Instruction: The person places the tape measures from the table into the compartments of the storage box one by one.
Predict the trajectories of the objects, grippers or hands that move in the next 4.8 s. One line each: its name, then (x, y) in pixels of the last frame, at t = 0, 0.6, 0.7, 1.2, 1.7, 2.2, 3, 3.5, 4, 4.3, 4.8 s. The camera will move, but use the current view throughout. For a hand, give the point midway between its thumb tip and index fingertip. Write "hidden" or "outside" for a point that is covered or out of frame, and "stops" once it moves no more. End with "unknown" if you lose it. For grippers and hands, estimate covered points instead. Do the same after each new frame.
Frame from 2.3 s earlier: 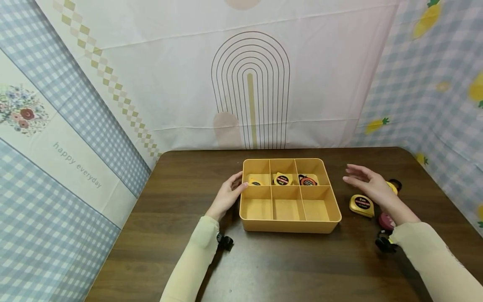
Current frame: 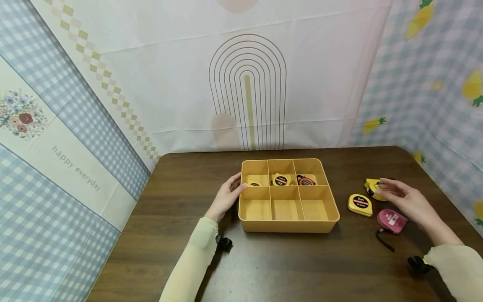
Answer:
right hand: (380, 186) (373, 192) (373, 192) (369, 195) (365, 197) (359, 199) unknown

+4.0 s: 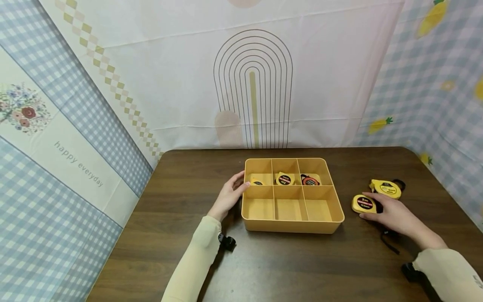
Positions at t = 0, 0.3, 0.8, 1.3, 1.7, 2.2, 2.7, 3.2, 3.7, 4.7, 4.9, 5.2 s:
small yellow tape measure with black and red label: (365, 205) (364, 205) (364, 204) (364, 204) (365, 203) (367, 201) (367, 199) (368, 197) (371, 192) (376, 179) (375, 177) (377, 175)
right hand: (361, 203) (361, 203) (361, 202) (361, 202) (362, 202) (364, 200) (365, 198) (366, 195) (369, 191) (373, 178) (373, 176) (374, 173)

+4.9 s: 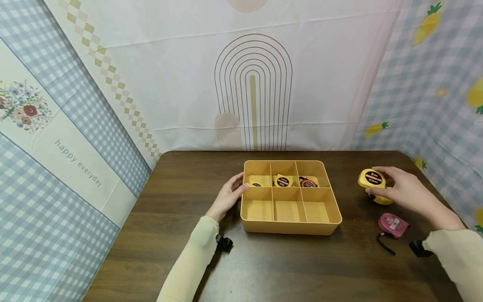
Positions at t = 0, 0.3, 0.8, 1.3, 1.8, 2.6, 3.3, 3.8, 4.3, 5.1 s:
small yellow tape measure with black and red label: (372, 180) (373, 177) (375, 174) (374, 172) (370, 173) (356, 173) (342, 166) (337, 164) (333, 162) (319, 158)
right hand: (370, 178) (371, 176) (374, 173) (373, 172) (368, 172) (355, 172) (342, 165) (336, 164) (331, 162) (318, 158)

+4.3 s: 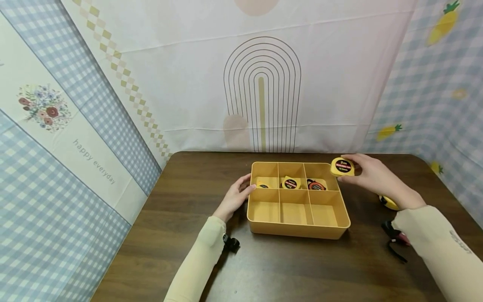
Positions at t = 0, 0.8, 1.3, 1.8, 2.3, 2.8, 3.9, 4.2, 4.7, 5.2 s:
small yellow tape measure with black and red label: (343, 168) (328, 163) (316, 164) (300, 162) (292, 164) (281, 164) (271, 163) (270, 165) (269, 170) (269, 176)
right hand: (341, 167) (326, 163) (314, 165) (300, 162) (291, 164) (281, 166) (271, 164) (269, 166) (269, 171) (269, 177)

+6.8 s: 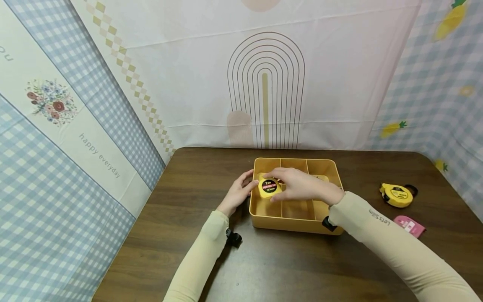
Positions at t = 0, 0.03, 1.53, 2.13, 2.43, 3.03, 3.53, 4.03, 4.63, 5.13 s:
small yellow tape measure with black and red label: (269, 188) (269, 188) (265, 199) (264, 200) (264, 200) (264, 200) (264, 202) (263, 211) stops
right hand: (268, 188) (268, 188) (263, 199) (263, 200) (262, 201) (262, 201) (263, 202) (263, 201) (267, 196) (278, 190)

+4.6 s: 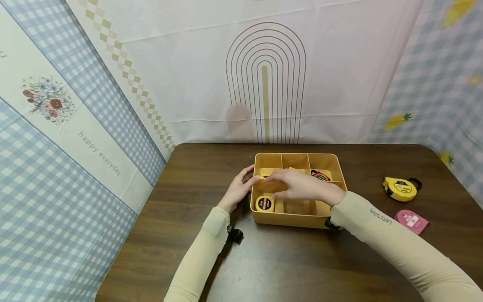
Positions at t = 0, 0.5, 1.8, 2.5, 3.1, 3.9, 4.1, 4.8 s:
right hand: (270, 188) (281, 182) (304, 180) (322, 176) (342, 182) (366, 187) (371, 188) (380, 196)

